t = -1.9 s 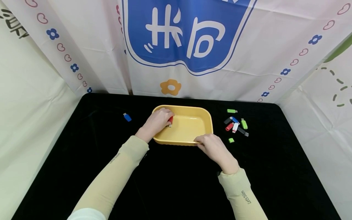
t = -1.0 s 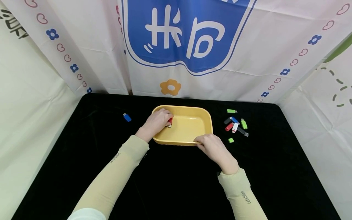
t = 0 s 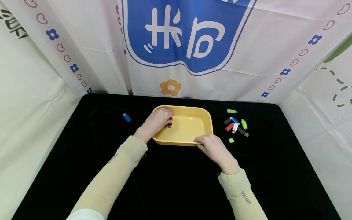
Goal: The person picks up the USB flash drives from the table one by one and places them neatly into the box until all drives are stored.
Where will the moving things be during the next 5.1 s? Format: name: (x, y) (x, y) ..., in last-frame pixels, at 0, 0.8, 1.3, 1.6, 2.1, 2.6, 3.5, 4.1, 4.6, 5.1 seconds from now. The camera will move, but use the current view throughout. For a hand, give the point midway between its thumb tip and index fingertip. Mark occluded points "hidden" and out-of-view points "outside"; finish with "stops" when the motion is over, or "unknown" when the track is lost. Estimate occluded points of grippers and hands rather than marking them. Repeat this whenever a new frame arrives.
blue USB flash drive: (127, 117) (127, 117) hidden hidden hidden (129, 120) (129, 119) (130, 118) (130, 119) (134, 113)
left hand: (168, 119) (162, 118) (148, 112) (139, 112) (129, 117) (126, 118) (124, 118) (126, 118) (125, 120) (131, 113)

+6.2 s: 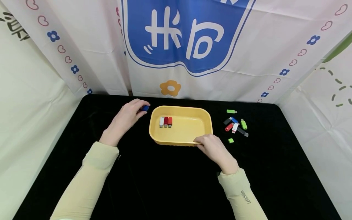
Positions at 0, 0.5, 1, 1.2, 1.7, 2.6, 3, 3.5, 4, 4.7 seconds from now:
blue USB flash drive: (145, 108) (151, 108) (157, 110) (161, 111) (165, 114) (172, 117) (173, 119) (173, 120) stops
left hand: (143, 109) (150, 110) (155, 112) (159, 113) (163, 115) (170, 118) (171, 119) (171, 120) stops

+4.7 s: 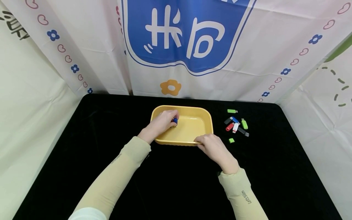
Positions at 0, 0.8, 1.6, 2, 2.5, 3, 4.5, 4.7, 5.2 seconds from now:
left hand: (173, 122) (173, 121) (172, 120) (172, 120) (173, 120) (172, 118) (149, 115) stops

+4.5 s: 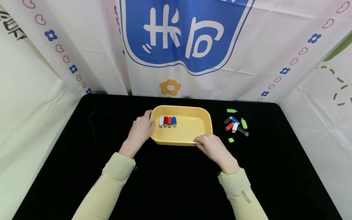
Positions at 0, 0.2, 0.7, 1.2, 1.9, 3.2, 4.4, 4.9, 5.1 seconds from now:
white USB flash drive: (235, 128) (235, 128) (235, 128) (235, 128) (235, 128) (234, 126) (228, 115) (214, 112) (206, 113)
right hand: (189, 145) (189, 144) (189, 146) (202, 136) (230, 128) (230, 124) (224, 114) (208, 111) (200, 112)

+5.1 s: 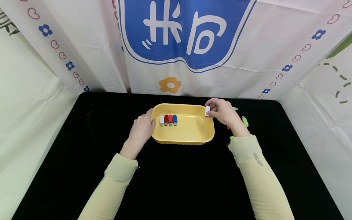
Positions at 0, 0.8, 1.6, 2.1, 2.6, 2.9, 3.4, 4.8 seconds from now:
white USB flash drive: (207, 111) (187, 116) (181, 119) stops
right hand: (201, 110) (181, 116) (175, 116) (174, 118) (175, 120) (175, 120) (176, 118) (217, 108)

